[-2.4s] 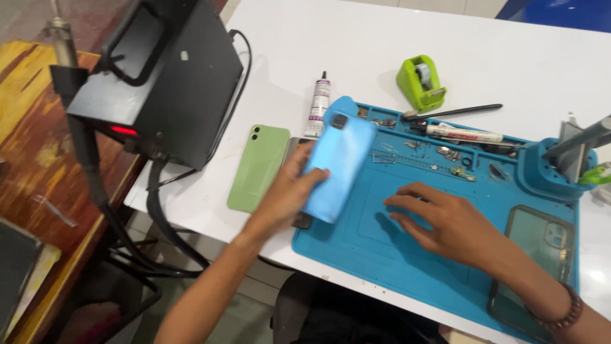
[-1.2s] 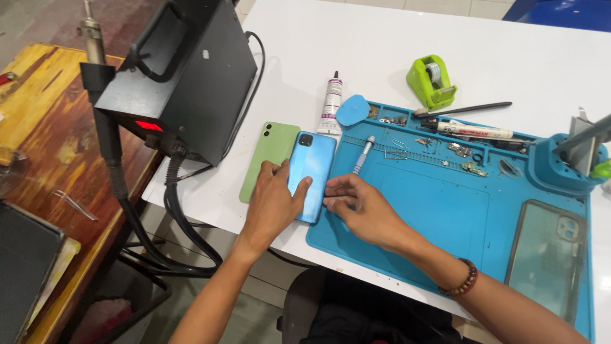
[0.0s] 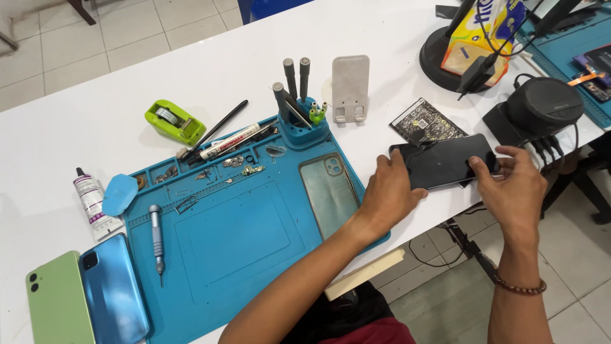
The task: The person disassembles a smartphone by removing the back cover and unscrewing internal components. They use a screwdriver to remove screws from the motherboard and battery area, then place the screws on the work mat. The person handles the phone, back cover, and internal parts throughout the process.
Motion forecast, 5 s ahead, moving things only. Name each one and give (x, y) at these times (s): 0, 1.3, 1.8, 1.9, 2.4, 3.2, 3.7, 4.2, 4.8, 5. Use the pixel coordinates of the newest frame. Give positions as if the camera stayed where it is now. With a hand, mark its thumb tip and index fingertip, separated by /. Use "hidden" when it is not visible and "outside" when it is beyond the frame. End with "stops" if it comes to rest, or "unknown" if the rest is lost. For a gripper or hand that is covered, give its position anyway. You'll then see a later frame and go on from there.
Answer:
dark smartphone with silver-blue frame: (451, 161) (190, 234) (212, 230) (212, 230) (229, 220) (203, 201) (201, 203) (220, 222) (219, 222) (216, 204)
light blue plastic pry tool: (119, 195) (119, 195) (119, 195) (119, 195) (119, 195) (119, 195) (119, 195) (120, 189) (157, 179) (179, 190)
left hand: (428, 195)/(392, 152) (186, 184)/(203, 172) (209, 184)/(217, 171) (208, 184)/(215, 170) (218, 196)/(222, 177) (221, 221)/(209, 191) (218, 218)/(205, 187) (139, 192)/(117, 186) (160, 178)/(150, 161) (180, 188)/(171, 166)
right hand: (472, 161)/(499, 152) (211, 187)/(228, 205) (220, 181)/(246, 191) (224, 180)/(250, 190) (240, 167)/(258, 181) (235, 160)/(224, 154) (238, 169)/(221, 156) (228, 171)/(214, 169) (234, 169)/(221, 163) (233, 165)/(225, 153)

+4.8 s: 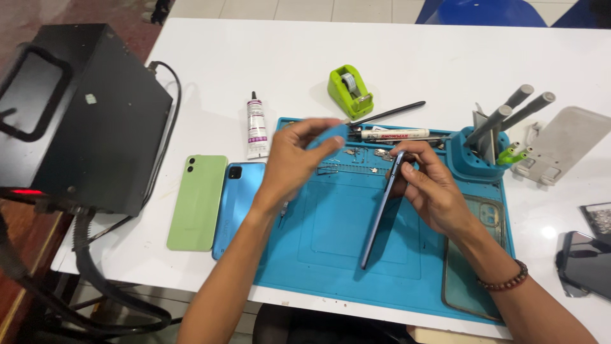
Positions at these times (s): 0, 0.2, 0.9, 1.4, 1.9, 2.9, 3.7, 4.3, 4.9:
blue-backed smartphone: (237, 208) (237, 208) (237, 208) (237, 208) (237, 208) (237, 208) (237, 212) (313, 165) (391, 185)
dark smartphone with silver-blue frame: (383, 210) (395, 192) (400, 191) (413, 209) (410, 210) (377, 226) (375, 247) stops
light blue plastic pry tool: (327, 139) (352, 160) (320, 188) (312, 222) stops
left hand: (341, 141)/(338, 122) (369, 162)/(364, 137) (335, 187)/(326, 180) (320, 162)/(316, 165) (320, 152)/(320, 154) (308, 204)/(303, 196) (245, 248)/(232, 237) (285, 208)/(282, 193) (324, 177)/(323, 171)
right hand: (408, 167)/(396, 154) (415, 164)/(411, 149) (413, 162)/(409, 149) (409, 163)/(405, 158) (407, 166)/(403, 161) (369, 180)/(377, 165) (262, 182)/(250, 166) (331, 144)/(321, 143) (394, 157)/(382, 156)

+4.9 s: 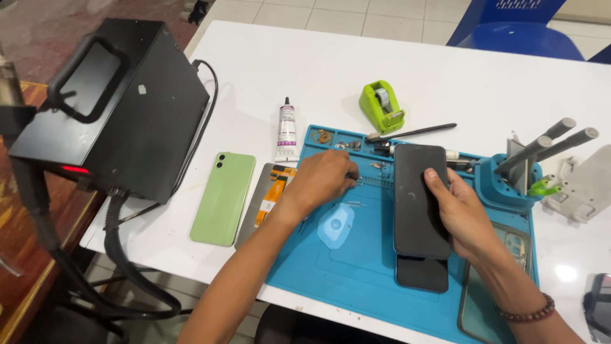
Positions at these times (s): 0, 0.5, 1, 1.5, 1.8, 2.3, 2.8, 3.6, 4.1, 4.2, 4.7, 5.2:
blue-backed smartphone: (421, 201) (418, 205) (416, 207) (417, 207) (416, 207) (414, 212) stops
left hand: (354, 185)/(353, 179) (379, 163)/(384, 161) (379, 167)/(380, 163) (379, 173)/(383, 166) (379, 171)/(382, 166) (378, 174)/(378, 170) (380, 177)/(382, 166) (379, 185)/(383, 172) (375, 178)/(377, 168) (373, 175)/(374, 165) (379, 176)/(384, 170) (380, 179)/(382, 177)
right hand: (429, 174)/(415, 170) (426, 175)/(406, 173) (422, 176)/(406, 172) (423, 184)/(413, 179) (421, 184)/(415, 178) (419, 186)/(410, 186) (423, 183)/(402, 182) (422, 183)/(407, 184) (426, 181)/(413, 182) (430, 182)/(415, 179) (422, 184)/(409, 187) (422, 188)/(416, 191)

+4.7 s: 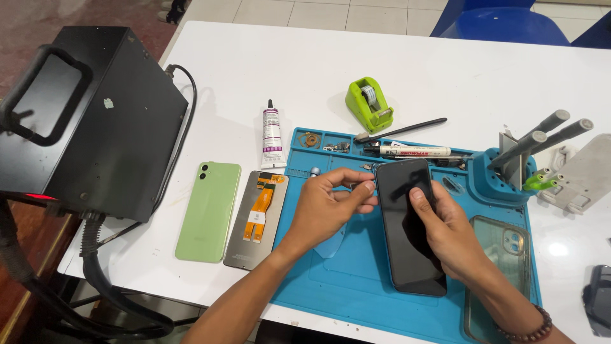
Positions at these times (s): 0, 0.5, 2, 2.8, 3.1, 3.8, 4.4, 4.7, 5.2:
blue-backed smartphone: (410, 222) (412, 222) (417, 220) (415, 244) (419, 248) (429, 256) (424, 255) (427, 252) (421, 251)
thin metal SIM ejector pin: (373, 182) (375, 186) (373, 178) (392, 197) (394, 201) (395, 204) (397, 210) (396, 210) (384, 206)
left hand: (370, 186)/(375, 178) (371, 189)/(374, 185) (359, 175)/(379, 173) (387, 202)/(392, 196) (388, 207)/(392, 203) (388, 214)/(394, 199) (390, 219)/(398, 199) (391, 215)/(395, 185) (389, 212)/(391, 209)
right hand: (415, 191)/(402, 193) (415, 195)/(409, 197) (425, 189)/(410, 179) (409, 209)/(398, 201) (408, 212)/(398, 207) (424, 203)/(412, 200) (417, 208)/(410, 199) (416, 209)/(411, 199) (410, 216)/(411, 202)

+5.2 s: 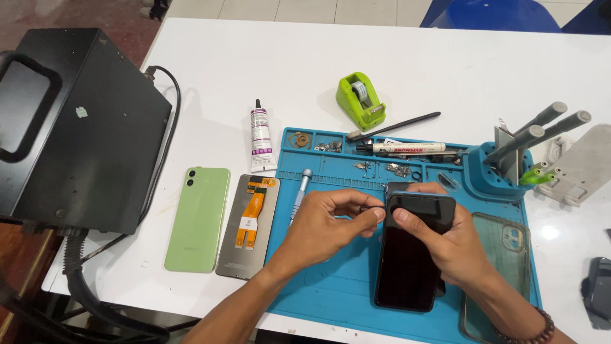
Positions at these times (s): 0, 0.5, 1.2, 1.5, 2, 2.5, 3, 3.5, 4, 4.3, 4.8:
thin metal SIM ejector pin: (374, 207) (381, 204) (385, 204) (386, 202) (383, 205) (377, 201) (383, 203) (382, 201) (384, 205) (384, 211) (382, 219)
left hand: (380, 214)/(382, 210) (381, 210)/(386, 202) (370, 211)/(389, 208) (371, 205)/(391, 205) (380, 209)/(383, 204) (371, 202)/(376, 198) (377, 209)/(383, 199) (376, 207)/(383, 198) (379, 212)/(382, 201) (379, 215)/(382, 209) (376, 221)/(378, 218)
right hand: (401, 216)/(402, 201) (402, 213)/(400, 200) (411, 208)/(402, 191) (414, 205)/(409, 187) (400, 215)/(399, 200) (403, 209)/(398, 196) (412, 204)/(404, 198) (407, 207)/(401, 200) (404, 212)/(399, 203) (399, 217)/(397, 207) (396, 221)/(387, 209)

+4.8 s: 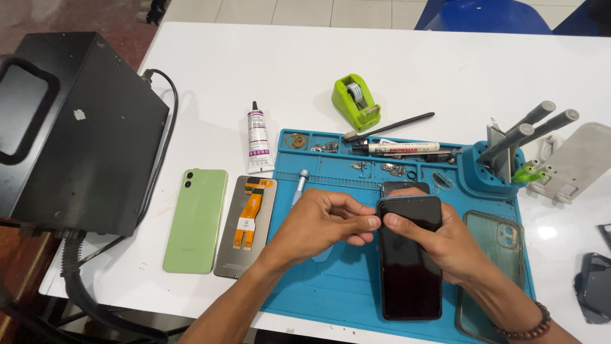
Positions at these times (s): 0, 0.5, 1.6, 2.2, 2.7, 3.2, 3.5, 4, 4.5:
blue-backed smartphone: (411, 258) (410, 252) (421, 264) (412, 239) (394, 233) (413, 231) (419, 229) (410, 215) (409, 215)
thin metal SIM ejector pin: (378, 216) (378, 206) (389, 211) (373, 199) (379, 201) (401, 216) (406, 222) (411, 206) (402, 204)
left hand: (373, 219)/(374, 215) (374, 210)/(378, 208) (383, 216)/(386, 212) (374, 208)/(368, 202) (376, 211)/(364, 202) (396, 225)/(394, 211) (403, 231)/(403, 217) (406, 218)/(408, 196) (403, 215)/(386, 186)
right hand: (392, 218)/(384, 206) (398, 213)/(388, 200) (423, 202)/(413, 185) (441, 198)/(442, 188) (416, 212)/(410, 198) (422, 232)/(417, 213) (421, 233)/(415, 211) (415, 216)/(409, 193) (418, 212)/(415, 194)

